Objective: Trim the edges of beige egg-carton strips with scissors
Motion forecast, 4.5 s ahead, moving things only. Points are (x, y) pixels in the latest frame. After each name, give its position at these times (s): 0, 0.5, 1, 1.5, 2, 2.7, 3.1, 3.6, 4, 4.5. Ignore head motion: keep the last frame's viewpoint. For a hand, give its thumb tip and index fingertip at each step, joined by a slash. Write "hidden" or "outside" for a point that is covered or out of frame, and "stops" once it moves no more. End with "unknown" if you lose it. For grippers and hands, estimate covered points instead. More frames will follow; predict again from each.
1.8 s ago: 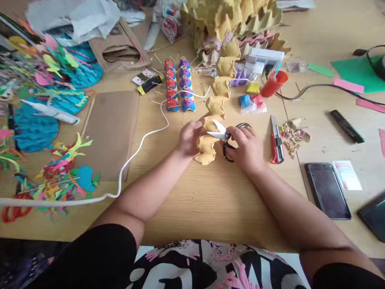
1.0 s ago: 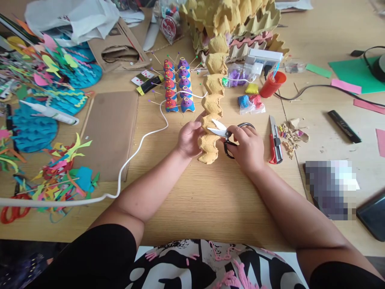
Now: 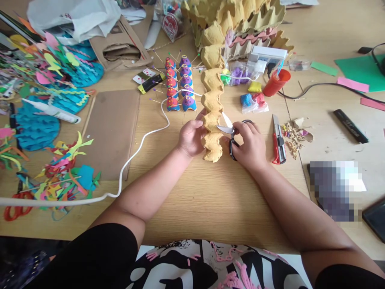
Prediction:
beige egg-carton strip: (212, 96) (213, 97) (208, 96) (207, 97) stops
left hand: (200, 117)/(204, 101) (198, 115)/(205, 103) (195, 111)/(205, 102) (194, 114)/(204, 103) (195, 114)/(205, 104) (194, 114)/(205, 102) (194, 114)/(205, 103) (193, 114)/(204, 103) (192, 112)/(204, 103) (194, 114)/(203, 101)

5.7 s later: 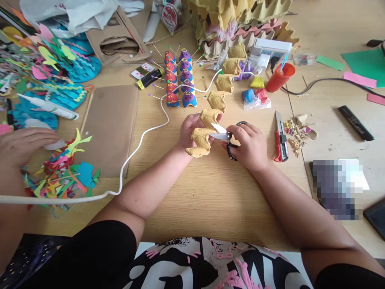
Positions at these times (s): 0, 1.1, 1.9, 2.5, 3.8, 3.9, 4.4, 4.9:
beige egg-carton strip: (217, 100) (217, 101) (213, 92) (209, 89) (198, 71) (198, 70) (196, 72) (195, 72)
black-handled scissors: (228, 136) (227, 137) (232, 131) (235, 124) (229, 131) stops
left hand: (197, 112)/(209, 103) (200, 110)/(214, 107) (200, 111)/(204, 96) (205, 118)/(207, 96) (215, 114)/(208, 94) stops
right hand: (220, 139)/(224, 131) (222, 138)/(225, 132) (226, 134)/(230, 131) (230, 136)/(232, 122) (223, 139)/(229, 130) (223, 139)/(229, 130) stops

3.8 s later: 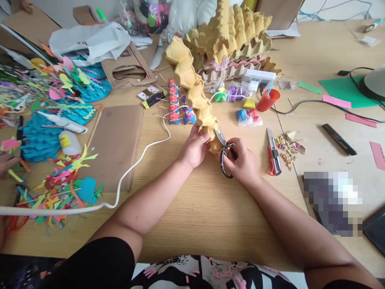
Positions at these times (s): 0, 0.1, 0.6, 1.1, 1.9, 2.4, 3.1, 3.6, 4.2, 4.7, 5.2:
beige egg-carton strip: (197, 98) (197, 97) (195, 99) (194, 99) (196, 97) (200, 97) (197, 99) (201, 97) (207, 114) (208, 122) (206, 122)
black-handled scissors: (225, 147) (225, 147) (224, 147) (224, 147) (226, 147) (227, 146) (227, 146) (228, 146) (227, 147) (224, 153) (223, 154)
left hand: (211, 133)/(205, 115) (211, 132)/(207, 116) (212, 133)/(207, 114) (212, 133)/(207, 114) (212, 133)/(207, 115) (215, 136)/(210, 119) (215, 134)/(208, 115) (214, 134)/(207, 116) (202, 126)/(207, 121) (199, 122)/(200, 130) (194, 125)/(198, 133)
right hand: (220, 154)/(225, 146) (220, 154)/(224, 146) (219, 153)/(225, 147) (219, 153)/(225, 148) (218, 152)/(227, 147) (218, 149)/(226, 147) (217, 149)/(226, 147) (217, 149)/(230, 149) (217, 152)/(226, 149) (215, 156)/(222, 153) (212, 161)/(220, 161)

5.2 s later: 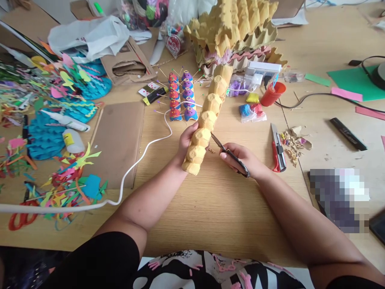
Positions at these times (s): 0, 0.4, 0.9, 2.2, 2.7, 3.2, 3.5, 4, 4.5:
left hand: (196, 121)/(200, 129) (198, 123)/(200, 129) (198, 121)/(200, 128) (197, 119)/(199, 129) (197, 117)/(200, 129) (195, 115)/(200, 127) (194, 117)/(199, 126) (194, 114)/(199, 126) (191, 113)/(195, 127)

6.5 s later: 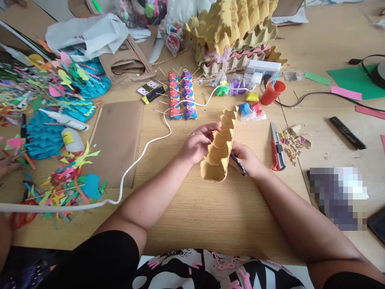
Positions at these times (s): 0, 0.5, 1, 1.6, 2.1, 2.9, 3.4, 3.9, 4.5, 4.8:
beige egg-carton strip: (221, 143) (229, 141) (197, 116) (209, 122) (218, 118) (217, 123) (217, 123) (216, 124) stops
black-handled scissors: (236, 160) (232, 153) (228, 147) (227, 146) (227, 147) (227, 148) (226, 149) (225, 149) stops
left hand: (210, 141)/(216, 126) (223, 139)/(220, 133) (205, 121)/(197, 123) (189, 112)/(197, 119) (195, 113)/(201, 118) (196, 112)/(202, 118) (195, 112)/(202, 118) stops

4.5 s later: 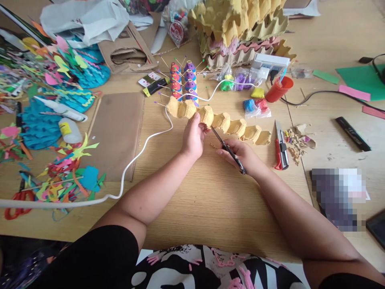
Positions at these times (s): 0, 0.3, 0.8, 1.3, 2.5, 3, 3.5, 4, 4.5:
beige egg-carton strip: (218, 120) (218, 121) (220, 119) (223, 116) (251, 128) (239, 129) (226, 127) (229, 127) (226, 119)
black-handled scissors: (226, 147) (225, 146) (225, 147) (251, 130) (269, 130) (257, 127) (248, 130) stops
left hand: (197, 108)/(204, 111) (196, 106)/(203, 112) (196, 107)/(202, 113) (206, 109)/(211, 118) (235, 139)/(234, 132) (233, 132)/(231, 136) (222, 117)/(222, 127) (225, 123)/(225, 131) (227, 129)/(223, 127)
right hand: (211, 153)/(225, 154) (211, 151)/(224, 154) (213, 153)/(224, 154) (232, 135)/(243, 130) (248, 124)/(249, 121) (241, 129)/(251, 124) (231, 136)/(241, 128) stops

